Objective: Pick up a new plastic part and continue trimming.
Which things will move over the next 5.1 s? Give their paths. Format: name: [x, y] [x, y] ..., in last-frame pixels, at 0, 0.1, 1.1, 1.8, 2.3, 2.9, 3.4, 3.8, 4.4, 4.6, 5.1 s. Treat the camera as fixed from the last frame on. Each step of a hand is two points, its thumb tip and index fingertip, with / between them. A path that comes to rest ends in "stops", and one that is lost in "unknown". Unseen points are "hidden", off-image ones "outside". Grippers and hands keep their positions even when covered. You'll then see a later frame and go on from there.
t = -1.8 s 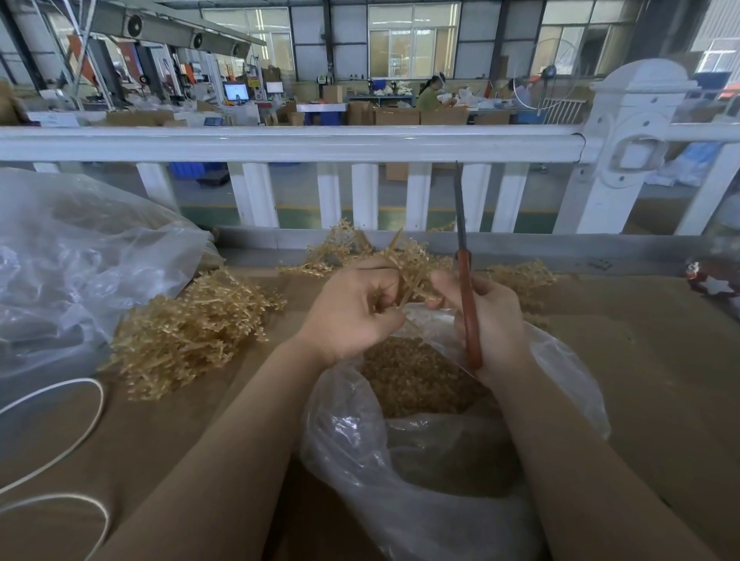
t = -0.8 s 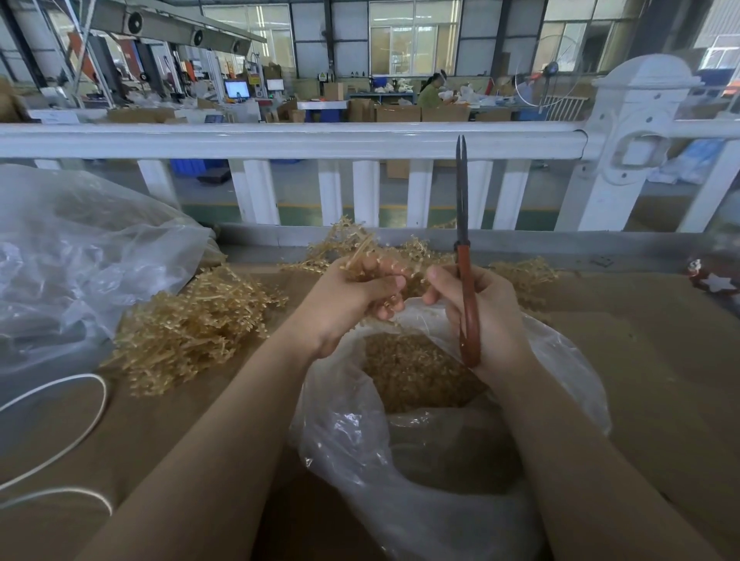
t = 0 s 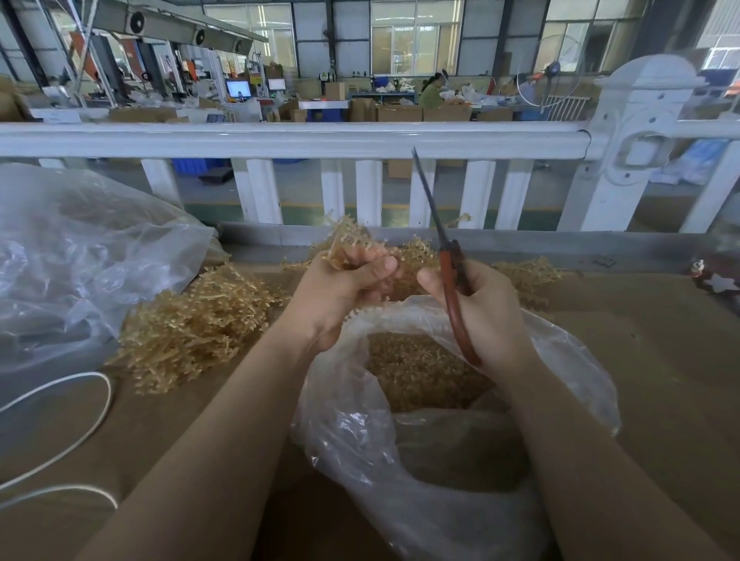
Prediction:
red-handled scissors: [447, 257] [443, 265] [423, 285] stops
gold plastic sprig: [358, 252] [349, 244] [339, 240] [342, 243] [346, 245] [340, 236] [345, 237] [354, 249] [358, 254] stops
left hand: [396, 262]/[392, 263] [386, 257]/[385, 254] [372, 263]/[376, 257] [378, 269]/[383, 262] [382, 279]/[383, 270] [355, 252]/[361, 251] [357, 259]/[367, 256] [379, 268]/[388, 257] [384, 270]/[387, 267] [383, 273]/[387, 270] [365, 251]/[378, 246]
right hand: [418, 268]/[428, 284] [409, 278]/[429, 283] [395, 306]/[434, 303] [393, 307]/[426, 299] [392, 309]/[424, 301] [394, 309]/[422, 299] [391, 309]/[424, 290] [390, 308]/[425, 288] [393, 302]/[432, 300] [393, 304]/[429, 300] [394, 308]/[428, 302]

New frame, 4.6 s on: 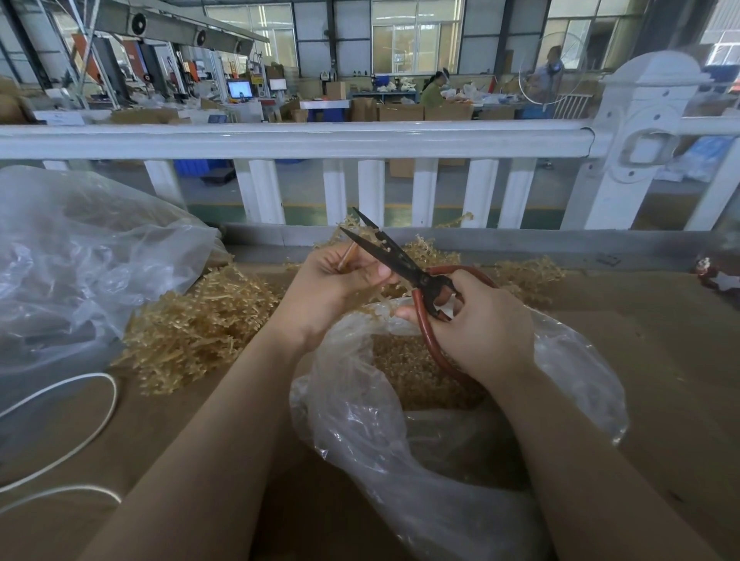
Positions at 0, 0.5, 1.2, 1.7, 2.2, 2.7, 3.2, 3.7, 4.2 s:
red-handled scissors: [427, 283] [428, 287] [430, 282] [433, 281] [433, 279] [432, 281] [440, 264] [482, 252] [441, 259]
gold plastic sprig: [363, 254] [364, 259] [374, 261] [379, 268] [381, 268] [382, 272] [403, 270] [413, 259] [395, 252]
left hand: [388, 272]/[392, 269] [370, 251]/[383, 245] [376, 253]/[389, 246] [385, 259]/[397, 252] [386, 262]/[399, 257] [381, 261]/[391, 259] [398, 252]/[401, 262] [420, 313]/[422, 293] [408, 270]/[413, 284]
right hand: [398, 303]/[434, 299] [399, 308]/[433, 301] [399, 303]/[430, 296] [399, 302]/[432, 300] [400, 299]/[431, 295] [399, 300]/[433, 302] [413, 289]/[416, 301] [444, 266]/[447, 293] [405, 281]/[412, 283]

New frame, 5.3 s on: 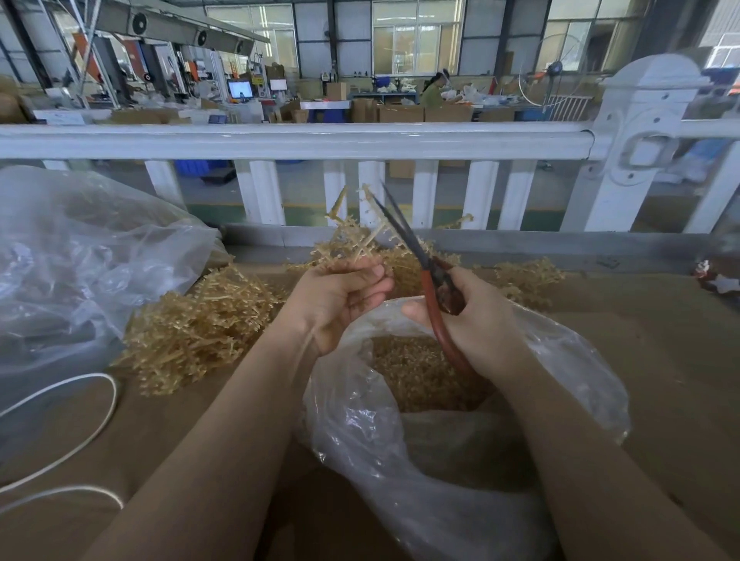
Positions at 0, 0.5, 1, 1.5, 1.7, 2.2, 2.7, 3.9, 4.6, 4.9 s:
red-handled scissors: [432, 273] [421, 290] [421, 288] [423, 288] stops
left hand: [382, 272]/[381, 265] [375, 269]/[372, 261] [380, 265]/[377, 254] [381, 267]/[379, 256] [381, 268]/[381, 256] [375, 266]/[379, 259] [385, 268]/[390, 262] [381, 272]/[387, 266] [372, 250]/[373, 252] [373, 253]/[375, 252]
right hand: [397, 304]/[419, 293] [389, 321]/[420, 293] [391, 320]/[420, 288] [387, 317]/[422, 288] [388, 317]/[426, 295] [391, 318]/[429, 298] [394, 313]/[433, 293] [399, 312]/[440, 305] [401, 313]/[444, 310] [400, 311]/[432, 305]

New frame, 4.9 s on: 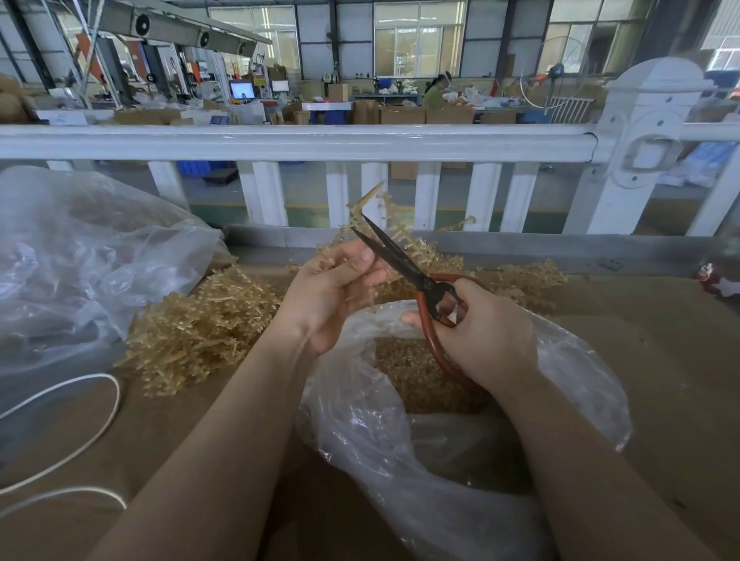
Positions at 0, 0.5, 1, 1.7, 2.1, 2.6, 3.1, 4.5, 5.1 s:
gold plastic sprig: [375, 228] [368, 232] [371, 238] [373, 237] [377, 241] [377, 240] [372, 240] [387, 264] [386, 256]
left hand: [376, 255]/[378, 254] [376, 262]/[376, 260] [382, 268]/[387, 265] [379, 266]/[383, 263] [382, 267]/[388, 268] [385, 262]/[384, 268] [381, 262]/[381, 262] [394, 275]/[397, 283] [369, 271]/[380, 270]
right hand: [402, 314]/[435, 308] [403, 310]/[439, 300] [399, 313]/[443, 305] [402, 310]/[436, 293] [396, 310]/[434, 291] [399, 314]/[440, 301] [399, 313]/[431, 301] [417, 290]/[432, 306] [399, 308]/[429, 299]

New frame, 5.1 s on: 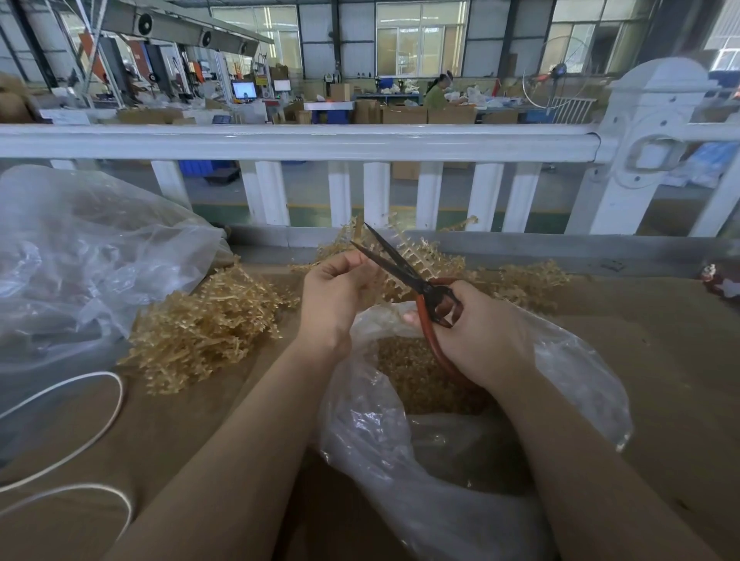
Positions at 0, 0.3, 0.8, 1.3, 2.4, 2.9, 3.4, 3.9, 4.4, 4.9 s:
red-handled scissors: [430, 294] [432, 294] [432, 291] [431, 291] [430, 291] [429, 292] [435, 287] [453, 267] [485, 255] [444, 290]
gold plastic sprig: [388, 256] [388, 254] [388, 253] [387, 254] [388, 256] [391, 259] [378, 256] [395, 264] [424, 262] [399, 277]
left hand: [372, 271]/[383, 269] [379, 275]/[393, 264] [384, 269]/[395, 265] [384, 265]/[392, 263] [382, 268]/[389, 264] [379, 269]/[387, 271] [367, 264]/[370, 268] [404, 250]/[403, 266] [437, 309]/[435, 303] [405, 297]/[401, 315]
right hand: [402, 308]/[432, 298] [402, 310]/[436, 295] [405, 306]/[438, 295] [403, 307]/[434, 296] [401, 313]/[436, 304] [401, 311]/[432, 304] [403, 300]/[435, 305] [422, 280]/[423, 296] [454, 266]/[450, 284] [425, 295]/[446, 314]

